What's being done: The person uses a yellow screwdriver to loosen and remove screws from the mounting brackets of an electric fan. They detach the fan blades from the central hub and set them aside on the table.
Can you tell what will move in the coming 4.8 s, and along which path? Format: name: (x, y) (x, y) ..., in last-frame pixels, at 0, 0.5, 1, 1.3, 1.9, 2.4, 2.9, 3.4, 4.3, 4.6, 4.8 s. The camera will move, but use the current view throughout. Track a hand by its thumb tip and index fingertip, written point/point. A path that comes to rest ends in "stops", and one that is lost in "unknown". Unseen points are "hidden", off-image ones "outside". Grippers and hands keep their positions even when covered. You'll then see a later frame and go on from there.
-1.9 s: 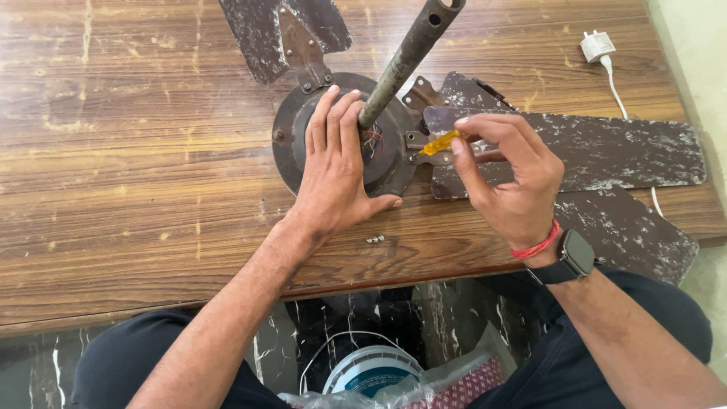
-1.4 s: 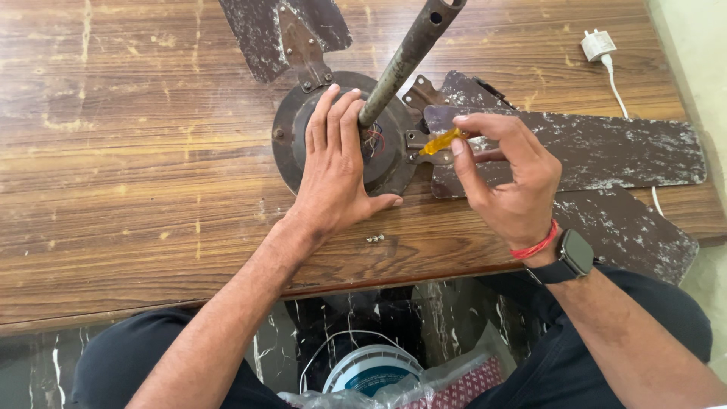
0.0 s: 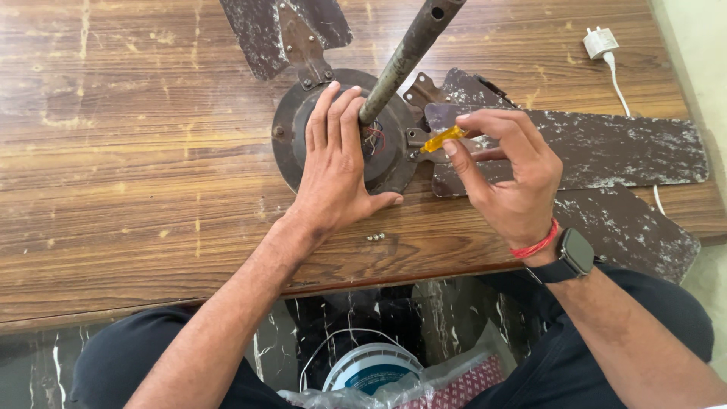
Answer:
yellow screwdriver: (441, 140) (440, 140) (441, 140) (442, 140) (443, 140) (444, 164) (445, 184) (445, 202) hidden hidden hidden
small metal screw: (412, 155) (412, 155) (412, 155) (412, 155) (412, 155) (412, 155) (413, 154) (402, 188) (388, 235) stops
right hand: (450, 141)/(462, 119) (452, 139)/(461, 119) (452, 140)/(462, 117) (458, 139)/(463, 116) (461, 138)/(462, 116) (431, 153)/(425, 134) (421, 154)/(415, 141) (428, 215)/(413, 202) (394, 243)/(389, 226) (423, 222)/(422, 214) (431, 199)/(436, 189)

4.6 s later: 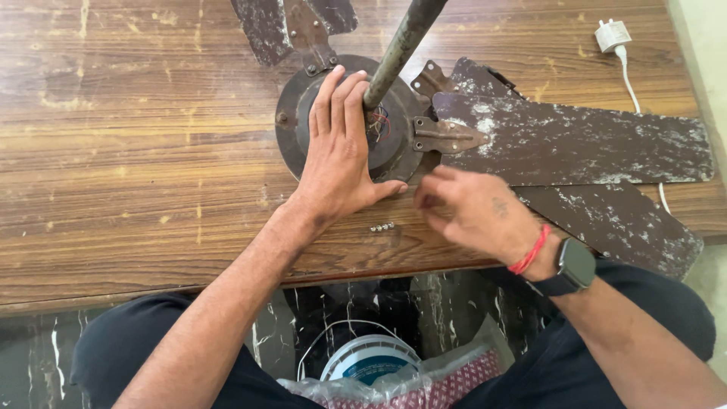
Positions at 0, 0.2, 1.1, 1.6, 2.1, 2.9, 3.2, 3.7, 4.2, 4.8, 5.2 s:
yellow screwdriver: hidden hidden (457, 156) (450, 175) (483, 133) (476, 101) (458, 100) (454, 102) (449, 104) stops
worn brown fan blade: (573, 143) (573, 142) (609, 126) stops
left hand: (399, 184)/(363, 80) (400, 185)/(363, 80) (387, 196)/(376, 72) (383, 117)/(362, 79) (368, 118)/(367, 98) (383, 128)/(387, 112) (387, 128)/(392, 109) (387, 127)/(392, 107) (389, 125)/(392, 102) stops
right hand: (427, 213)/(426, 204) (436, 190)/(441, 179) (431, 167)/(437, 134) (421, 187)/(429, 173) (462, 133)/(451, 118) (486, 90)/(497, 74) (466, 92)/(476, 79) (457, 95)/(463, 79) (454, 100)/(456, 76) (454, 100)/(458, 80) (454, 101)/(453, 85)

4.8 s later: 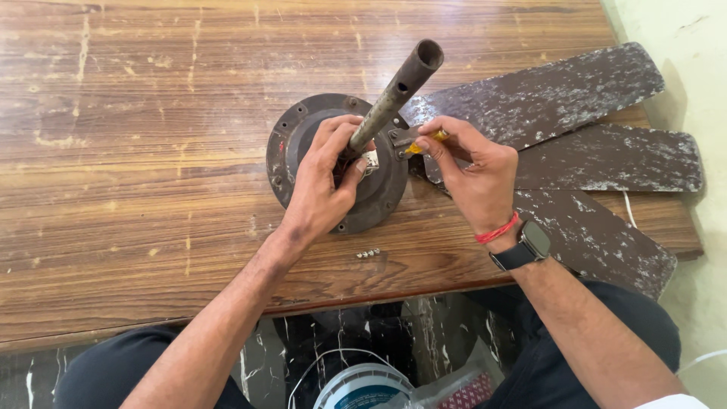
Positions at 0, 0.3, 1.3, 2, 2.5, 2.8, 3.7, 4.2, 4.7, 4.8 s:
left hand: (365, 162)/(368, 142) (365, 162)/(369, 140) (362, 160)/(360, 125) stops
right hand: (424, 140)/(426, 122) (424, 141)/(422, 127) (426, 139)/(430, 123) (438, 137)/(441, 121) (440, 135)/(441, 121) (442, 134)/(443, 119) (439, 133)/(442, 119) (440, 132)/(442, 119) (444, 130)/(446, 117) (445, 131)/(448, 116)

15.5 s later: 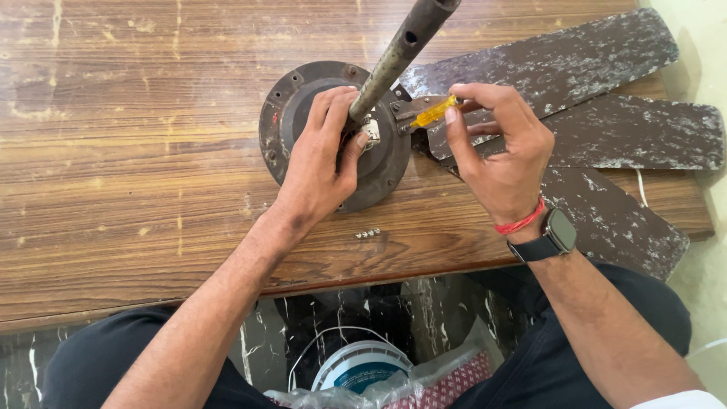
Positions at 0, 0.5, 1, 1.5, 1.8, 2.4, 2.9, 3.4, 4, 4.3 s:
yellow screwdriver: (434, 112) (438, 113) (467, 117) (448, 154) (425, 159) hidden hidden hidden (449, 139) (466, 108)
small metal screw: (406, 127) hidden hidden hidden hidden hidden (382, 228) stops
left hand: (360, 136)/(359, 95) (361, 135)/(360, 95) (365, 132)/(362, 94) (332, 106)/(329, 92) (332, 97)/(326, 85) (334, 94)/(327, 81) (335, 94)/(325, 78) (336, 93)/(325, 77) (374, 143)/(359, 99) (380, 148)/(360, 114)
right hand: (448, 107)/(455, 94) (452, 105)/(459, 84) (462, 114)/(450, 111) (431, 149)/(423, 142) (415, 154)/(405, 134) (410, 163)/(413, 153) (389, 231)/(388, 220) (395, 232)/(387, 217) (447, 130)/(447, 85) (455, 107)/(468, 80)

